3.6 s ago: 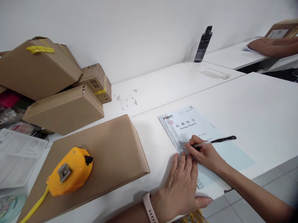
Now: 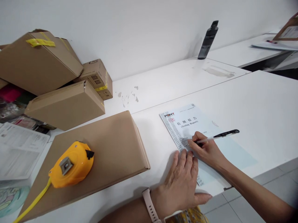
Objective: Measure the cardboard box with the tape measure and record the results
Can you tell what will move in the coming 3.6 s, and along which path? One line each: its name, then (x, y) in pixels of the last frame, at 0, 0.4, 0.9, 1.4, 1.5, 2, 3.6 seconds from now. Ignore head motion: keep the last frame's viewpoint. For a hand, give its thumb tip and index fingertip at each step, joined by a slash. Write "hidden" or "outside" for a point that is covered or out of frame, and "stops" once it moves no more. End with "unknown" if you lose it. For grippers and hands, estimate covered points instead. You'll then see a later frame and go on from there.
yellow tape measure: (71, 165) (71, 165) (71, 165) (71, 165) (71, 165) (71, 165) outside
black and clear pen: (212, 138) (212, 138) (213, 138) (213, 137) (214, 137) (198, 144) (231, 181)
right hand: (187, 140)/(196, 146) (187, 140)/(197, 147) (188, 140)/(197, 146) (189, 140)/(197, 146) (189, 140)/(197, 145) (201, 135)/(190, 125) (173, 158)/(178, 174)

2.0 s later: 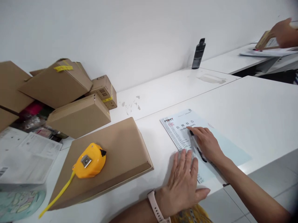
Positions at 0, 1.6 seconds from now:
yellow tape measure: (90, 161) outside
black and clear pen: (197, 146) (214, 165)
right hand: (199, 136)/(188, 129) (169, 150)/(175, 166)

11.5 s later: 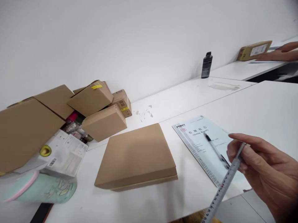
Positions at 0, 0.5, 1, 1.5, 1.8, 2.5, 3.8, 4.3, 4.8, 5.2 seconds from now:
yellow tape measure: hidden (189, 221) (154, 183) (129, 157) stops
black and clear pen: (216, 151) (216, 151) (213, 144) (217, 141) (219, 143) (222, 147) (218, 141) stops
right hand: (239, 143)/(232, 135) (198, 200)/(190, 197) (211, 150)/(215, 145) (223, 149)/(213, 144) unknown

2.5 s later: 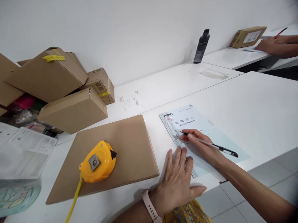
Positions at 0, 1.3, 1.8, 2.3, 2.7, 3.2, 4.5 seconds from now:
black and clear pen: (209, 144) (205, 136) stops
right hand: (187, 134)/(183, 134) (182, 140)/(190, 145) (183, 141)/(191, 145) (184, 140)/(191, 145) stops

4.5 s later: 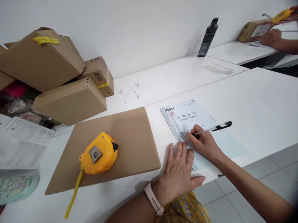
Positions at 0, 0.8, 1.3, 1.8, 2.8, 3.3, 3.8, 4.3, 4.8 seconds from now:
yellow tape measure: (99, 154) (99, 154) (99, 154) (99, 154) (99, 154) (99, 154) (98, 156) outside (11, 172)
black and clear pen: (210, 130) (209, 129) (210, 129) (211, 128) (218, 135) (193, 137) stops
right hand: (186, 134)/(194, 138) (187, 134)/(193, 138) (187, 134)/(193, 138) (188, 133)/(194, 137) (193, 128)/(194, 131) (201, 128)/(195, 118) (208, 153)/(207, 143) unknown

